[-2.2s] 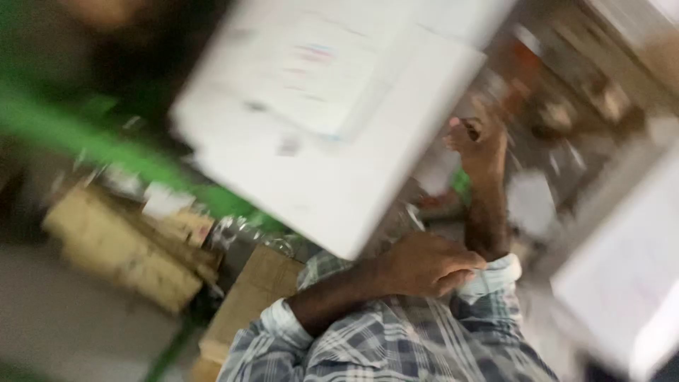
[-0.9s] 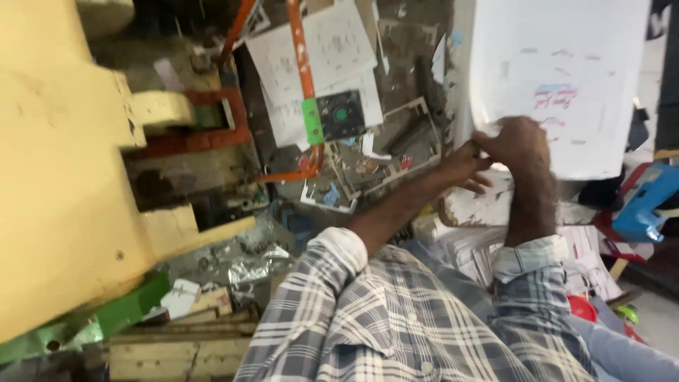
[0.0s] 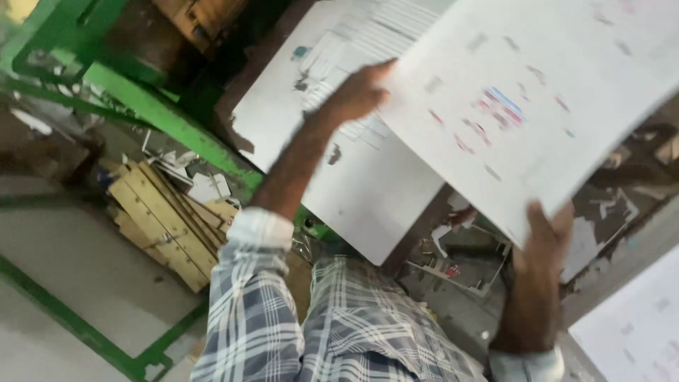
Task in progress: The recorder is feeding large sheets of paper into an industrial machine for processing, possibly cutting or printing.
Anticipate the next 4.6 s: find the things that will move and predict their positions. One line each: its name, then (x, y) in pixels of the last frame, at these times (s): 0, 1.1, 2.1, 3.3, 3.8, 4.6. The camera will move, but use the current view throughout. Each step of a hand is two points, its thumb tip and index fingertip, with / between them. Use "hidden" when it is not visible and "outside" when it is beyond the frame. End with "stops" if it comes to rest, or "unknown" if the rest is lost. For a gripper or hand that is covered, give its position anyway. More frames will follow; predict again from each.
white printed sheet: (541, 90) (393, 70) hidden hidden hidden hidden
white printed sheet: (639, 329) (639, 329) outside (419, 11) (366, 23) (423, 36)
left hand: (387, 91)/(396, 56) (496, 264)/(506, 259) (548, 330)/(546, 314) (309, 58)/(306, 19) (283, 80)/(285, 80) (485, 335)/(491, 326)
right hand: (528, 206)/(544, 183) (435, 186)/(438, 165) (577, 309)/(603, 323) (467, 112)/(504, 90) (401, 117)/(425, 85) (557, 300)/(606, 324)

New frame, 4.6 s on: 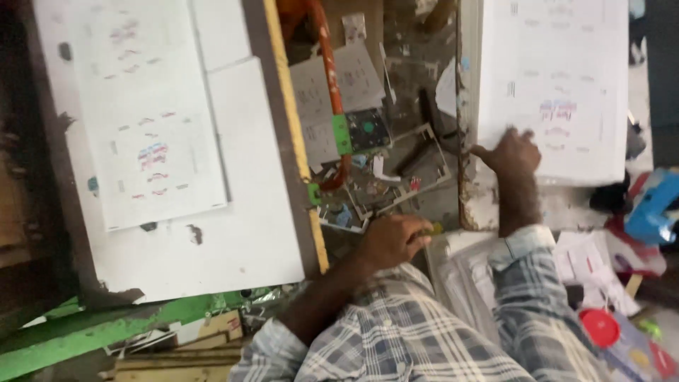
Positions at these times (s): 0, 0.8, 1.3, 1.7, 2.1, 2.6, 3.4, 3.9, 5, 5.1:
white printed sheet: (554, 74) (550, 88) (472, 117) (275, 122) (137, 72) (145, 102) (144, 107) hidden hidden hidden
white printed sheet: hidden hidden (556, 85) (556, 85) (556, 85) (556, 85) (556, 85) (553, 91) (304, 112) (263, 83)
left hand: (430, 245)/(431, 232) (488, 159)/(485, 147) (382, 207)/(381, 155) (197, 232)/(133, 188) (102, 200)/(63, 176) (130, 208)/(125, 198) (426, 225)/(425, 209) (479, 178)/(472, 165) (228, 216)/(176, 169) (154, 231)/(106, 180)
right hand: (469, 152)/(513, 133) (535, 138)/(562, 124) (541, 212)/(542, 197) unknown

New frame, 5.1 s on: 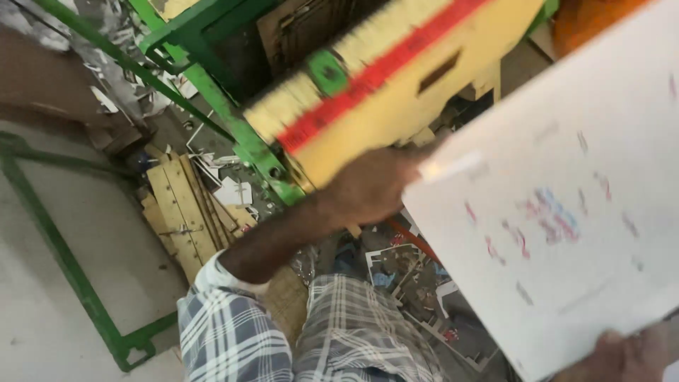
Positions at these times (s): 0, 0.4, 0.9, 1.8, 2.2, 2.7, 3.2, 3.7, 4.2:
white printed sheet: (568, 196) (470, 84) (442, 93) (471, 110) hidden hidden hidden hidden hidden
white printed sheet: hidden hidden outside outside outside outside outside (677, 305) (467, 89)
left hand: (423, 176)/(441, 129) (356, 95)/(357, 71) (342, 116)/(343, 115) (475, 372)/(479, 359) (491, 373)/(493, 362) outside (513, 349)/(537, 344) (466, 255)/(496, 221) (362, 107)/(365, 96)
right hand: (607, 349)/(609, 328) (502, 173)/(506, 153) (450, 170)/(468, 150) outside outside outside outside outside (473, 154)/(497, 140)

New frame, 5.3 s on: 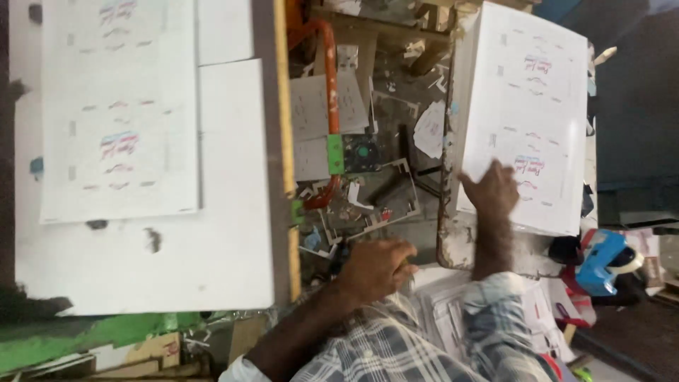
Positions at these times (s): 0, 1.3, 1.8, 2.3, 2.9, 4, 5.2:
white printed sheet: (527, 119) (546, 125) (506, 174) (150, 42) (106, 81) hidden hidden
white printed sheet: hidden hidden (527, 126) (527, 126) (527, 126) (535, 133) (289, 84)
left hand: (420, 267)/(413, 251) (466, 199)/(462, 184) (383, 218)/(398, 177) (94, 173)/(68, 149) (55, 213)/(53, 202) (457, 225)/(452, 209) (142, 221)/(82, 160)
right hand: (457, 176)/(497, 165) (579, 199)/(588, 200) (513, 262)/(514, 250) (273, 97)/(269, 85) (224, 135)/(235, 97) (480, 180)/(497, 177) (405, 152)/(396, 140)

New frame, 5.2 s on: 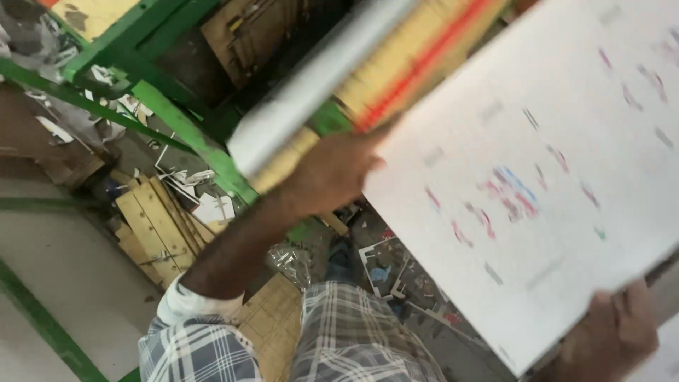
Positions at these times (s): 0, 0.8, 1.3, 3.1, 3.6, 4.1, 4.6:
white printed sheet: (541, 164) (418, 79) (427, 81) hidden hidden hidden hidden
white printed sheet: hidden outside outside (598, 274) (449, 51) (409, 87) (404, 101)
left hand: (390, 169)/(395, 110) (309, 115)/(309, 114) (525, 373)/(521, 365) (433, 272)/(467, 218) (318, 70)/(318, 59) (309, 128)/(311, 128) (483, 349)/(484, 338)
right hand: (607, 290)/(598, 274) (441, 150)/(451, 129) (594, 265)/(586, 246) unknown

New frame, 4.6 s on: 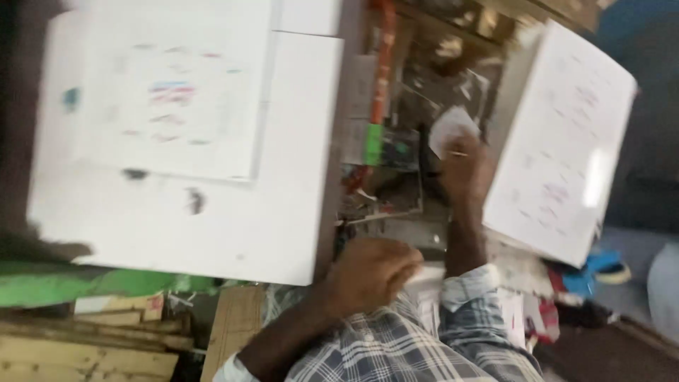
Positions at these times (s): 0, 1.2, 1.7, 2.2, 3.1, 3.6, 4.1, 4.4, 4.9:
white printed sheet: (562, 143) (566, 173) (519, 182) (436, 143) (192, 26) (174, 31) (174, 31) hidden hidden
left hand: (416, 271)/(412, 258) (493, 218)/(488, 204) (419, 229)/(425, 195) (284, 202)/(264, 134) (110, 135)/(110, 129) (249, 159)/(244, 153) (457, 273)/(453, 254) (420, 259)/(418, 241) (501, 226)/(490, 218)
right hand: (439, 147)/(455, 134) (490, 194)/(512, 197) (514, 282)/(510, 274) (518, 226)/(510, 184) (274, 93)/(272, 78) (264, 107)/(270, 82) (478, 191)/(521, 186) (478, 195)/(510, 189) (487, 195)/(513, 188)

